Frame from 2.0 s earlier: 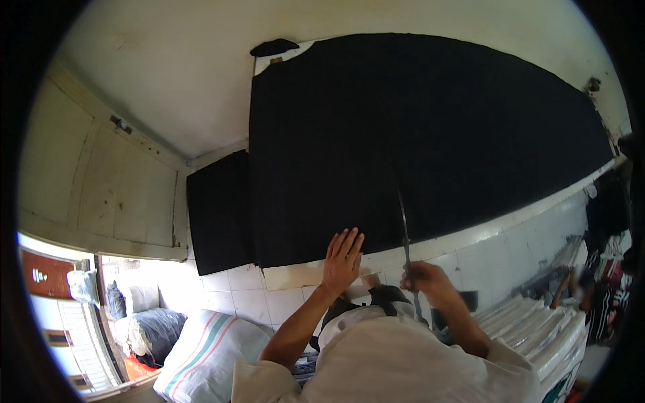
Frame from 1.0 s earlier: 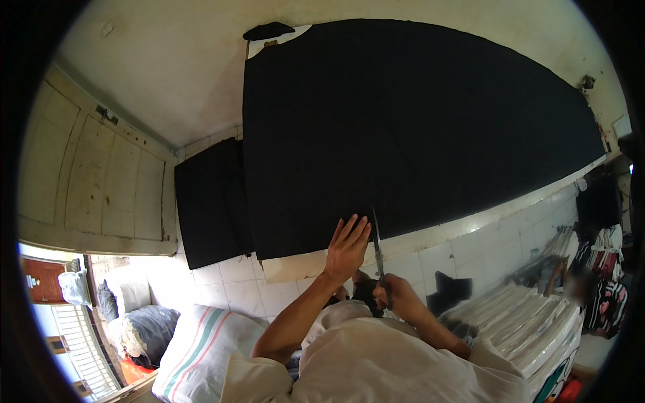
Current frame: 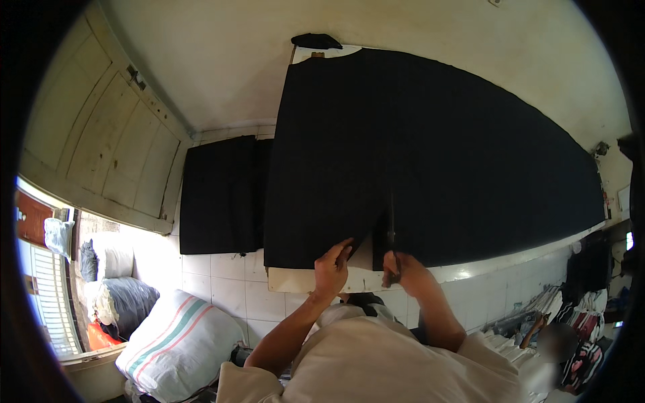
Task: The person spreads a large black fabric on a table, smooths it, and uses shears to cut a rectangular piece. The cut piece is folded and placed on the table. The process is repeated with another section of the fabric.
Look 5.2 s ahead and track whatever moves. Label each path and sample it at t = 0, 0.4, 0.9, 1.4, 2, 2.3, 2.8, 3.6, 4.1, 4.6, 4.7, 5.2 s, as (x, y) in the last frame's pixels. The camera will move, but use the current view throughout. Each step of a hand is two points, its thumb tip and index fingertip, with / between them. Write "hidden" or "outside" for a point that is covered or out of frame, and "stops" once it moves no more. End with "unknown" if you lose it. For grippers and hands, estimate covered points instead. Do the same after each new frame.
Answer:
large metal shears: (391, 230) (389, 206) (390, 186) (386, 167) (380, 133) (378, 121) (375, 107) (367, 77) (366, 68) (363, 58) (364, 58) (364, 50)
long black fabric: (328, 166) (324, 154) (322, 156) (323, 156) (326, 153) stops
left hand: (350, 249)/(352, 240) (325, 233)/(324, 226) (308, 226)/(305, 223) (293, 218)/(291, 214) (270, 206)/(264, 208) (270, 206)/(265, 211) (271, 207)/(268, 219) (271, 212)/(269, 224) (270, 215)/(269, 226) stops
right hand: (385, 252)/(385, 270) (386, 225)/(386, 245) (390, 200)/(388, 223) (388, 179)/(389, 205) (384, 144)/(386, 169) (379, 129)/(384, 155) (375, 110)/(383, 133) (369, 82)/(376, 102) (365, 71)/(374, 88) (364, 60)/(371, 76) (364, 59)/(371, 73) (362, 52)/(370, 67)

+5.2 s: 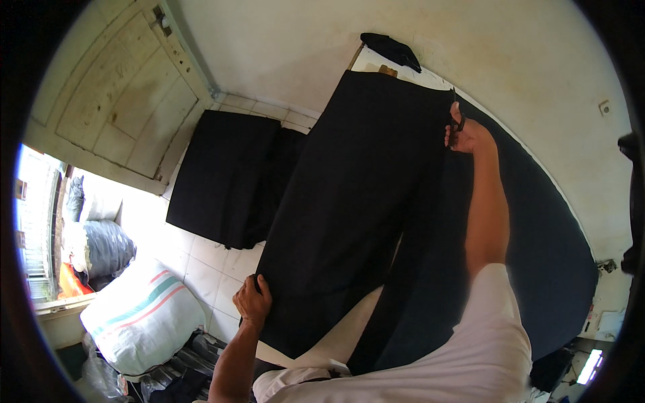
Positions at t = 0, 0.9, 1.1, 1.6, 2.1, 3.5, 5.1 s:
large metal shears: (456, 104) (482, 140) (482, 259) (454, 352) (454, 352) hidden hidden
long black fabric: (351, 201) (343, 205) (344, 214) (339, 217) (317, 225) (402, 375) (555, 338)
long wooden stick: (388, 72) (388, 72) (388, 72) (388, 72) (363, 224) (460, 242) hidden
left hand: (260, 276)/(256, 279) (259, 275)/(254, 269) (278, 278)/(274, 263) (354, 297)/(344, 284) (306, 312)/(290, 306) (255, 339)/(274, 314) unknown
right hand: (451, 104)/(450, 124) (462, 156)/(458, 172) (467, 283)/(460, 286) (405, 355)/(418, 348) (340, 284)/(358, 271) (566, 394)/(578, 379) outside/(560, 402)

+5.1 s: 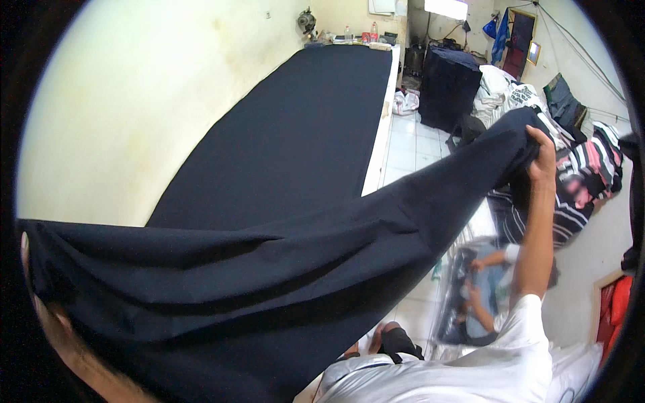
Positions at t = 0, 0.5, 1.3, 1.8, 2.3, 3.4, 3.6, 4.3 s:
long black fabric: (292, 277) (358, 147) (347, 11) (355, 34) (354, 58) (341, 75) (335, 78) (336, 78)
dark blue wrapped brick weight: (314, 45) (314, 45) (314, 45) (314, 45) (314, 45) (314, 45) (316, 45) (329, 51)
right hand: (529, 127)/(523, 123) (501, 52)/(498, 51) outside (376, 28)/(373, 28) (384, 51)/(382, 52) (355, 47)/(353, 44) (323, 47)/(321, 42) (328, 51)/(326, 49)

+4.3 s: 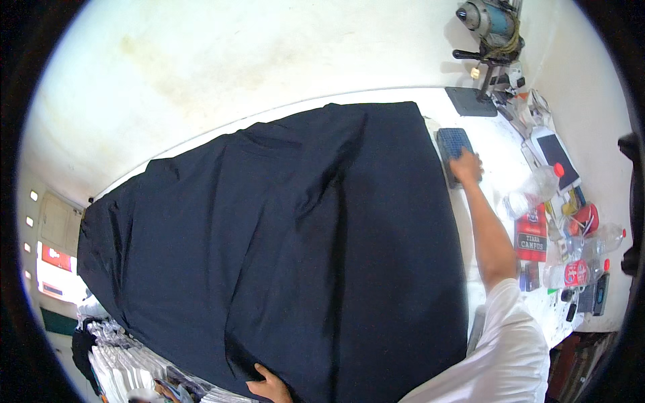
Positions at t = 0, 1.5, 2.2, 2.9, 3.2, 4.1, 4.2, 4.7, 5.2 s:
long black fabric: (292, 252) (258, 295) (146, 178) (89, 332) (199, 346) (268, 293) (273, 294) (271, 310) (281, 305)
left hand: (255, 364)/(251, 370) outside (58, 202)/(67, 194) (43, 270)/(50, 257) (103, 327)/(112, 317) (164, 338)/(172, 341) (164, 340)/(171, 343) (148, 335)/(157, 339) (162, 340)/(167, 344)
right hand: (448, 155)/(459, 142) (419, 381)/(418, 372) outside unknown

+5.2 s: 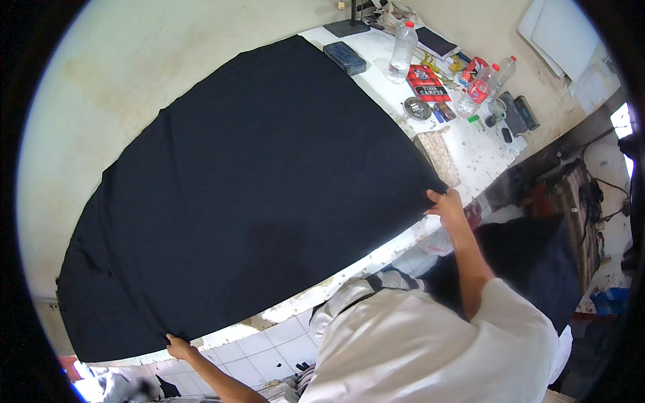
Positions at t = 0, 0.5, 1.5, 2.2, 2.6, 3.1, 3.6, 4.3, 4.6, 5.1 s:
long black fabric: (252, 191) (253, 191) (252, 200) (246, 193) (230, 210) (202, 230) (202, 232) (242, 183) (242, 183) (234, 167)
beige wrapped brick weight: (438, 158) (438, 158) (438, 158) (438, 158) (438, 158) (438, 158) (438, 158) (431, 159) (418, 164) (416, 208)
left hand: (167, 331)/(175, 337) (173, 327)/(178, 337) (193, 340)/(196, 340) (196, 335)/(198, 335) (178, 328)/(179, 324) (155, 333)/(161, 337) (166, 331)/(173, 336) (288, 262)/(266, 247) (356, 153)/(350, 131) (284, 105)/(273, 95)
right hand: (428, 189)/(430, 190) (428, 196)/(431, 200) (434, 138)/(427, 133) (421, 113)/(421, 107) (405, 185)/(406, 164) (414, 175)/(421, 157) (395, 190)/(406, 170) (431, 171)/(443, 142) (429, 184)/(439, 142) (384, 116)/(388, 99)

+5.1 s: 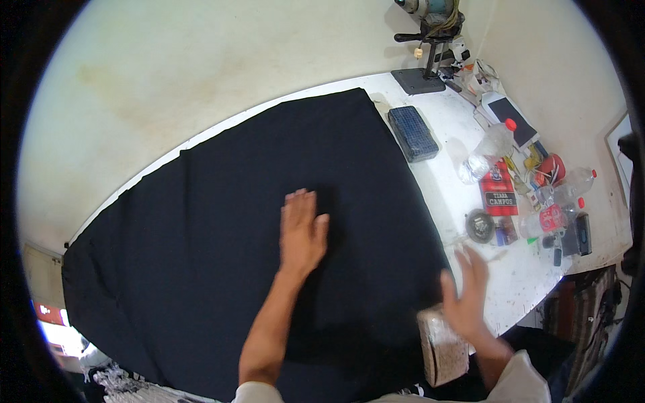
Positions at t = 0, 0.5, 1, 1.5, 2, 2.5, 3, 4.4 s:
long black fabric: (257, 252) (265, 222) (266, 219) (271, 218) (274, 215) (215, 199) stops
dark blue wrapped brick weight: (412, 133) (412, 133) (412, 133) (412, 133) (412, 133) (408, 129) (349, 94) hidden
left hand: (325, 217)/(314, 195) (284, 220)/(275, 199) (260, 140)/(255, 127) (283, 125)/(279, 114) (311, 128)/(303, 118) (432, 211)/(423, 187) (341, 241)/(340, 222) (145, 390)/(145, 385)
right hand: (445, 275)/(458, 251) (360, 96)/(356, 89) (363, 74)/(365, 71) (294, 119)/(295, 107) (345, 117)/(346, 103) (406, 139)/(417, 117) (345, 112)/(353, 92) (141, 373)/(139, 364)

